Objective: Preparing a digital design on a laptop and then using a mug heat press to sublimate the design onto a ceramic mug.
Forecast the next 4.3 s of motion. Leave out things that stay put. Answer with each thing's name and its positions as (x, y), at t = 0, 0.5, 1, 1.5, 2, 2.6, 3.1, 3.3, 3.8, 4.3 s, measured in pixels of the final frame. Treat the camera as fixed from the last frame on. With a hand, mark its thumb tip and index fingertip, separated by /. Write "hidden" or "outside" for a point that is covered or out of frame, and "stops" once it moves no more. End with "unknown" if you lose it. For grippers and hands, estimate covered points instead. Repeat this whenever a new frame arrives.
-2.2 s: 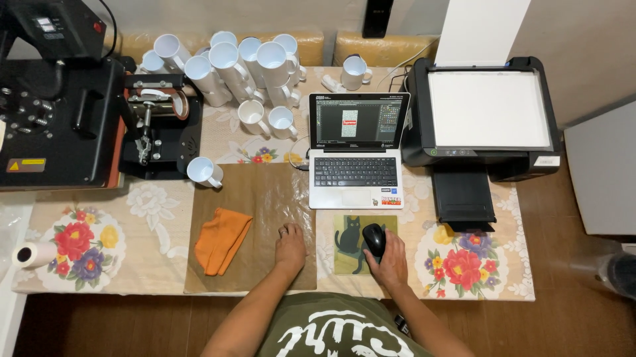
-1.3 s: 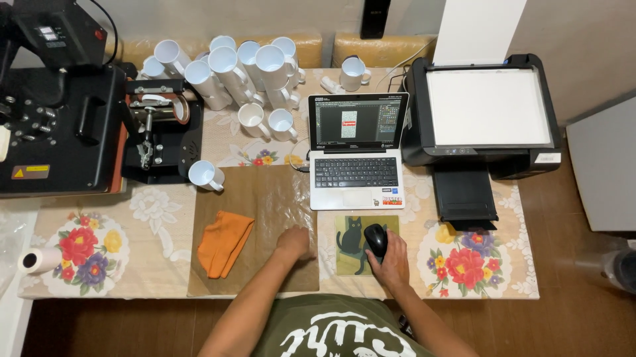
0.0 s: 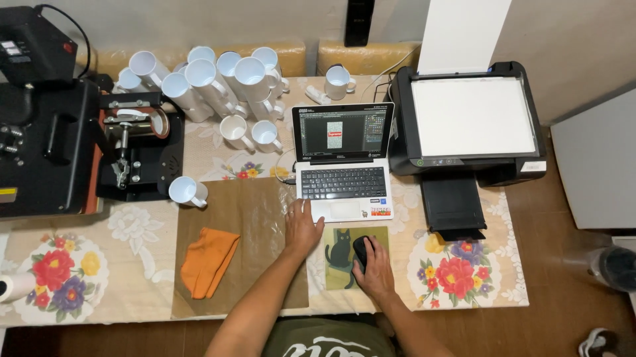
left hand: (322, 217)/(308, 200) (336, 203)/(323, 184) (336, 206)/(324, 187) (336, 198)/(324, 183) stops

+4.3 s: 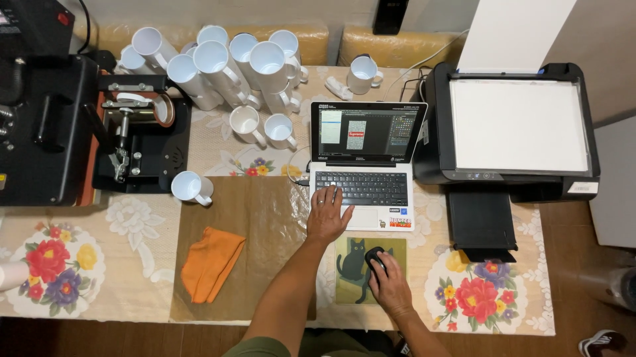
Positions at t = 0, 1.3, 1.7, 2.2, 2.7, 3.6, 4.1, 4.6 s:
left hand: (352, 206)/(341, 190) (362, 135)/(355, 108) (367, 122)/(350, 105) (355, 141)/(344, 122) (343, 229)/(320, 203) (342, 229)/(314, 202) stops
right hand: (370, 273)/(371, 258) (372, 230)/(393, 216) (370, 232)/(392, 216) (371, 253)/(386, 230) (375, 280)/(376, 263) (378, 277)/(379, 261) stops

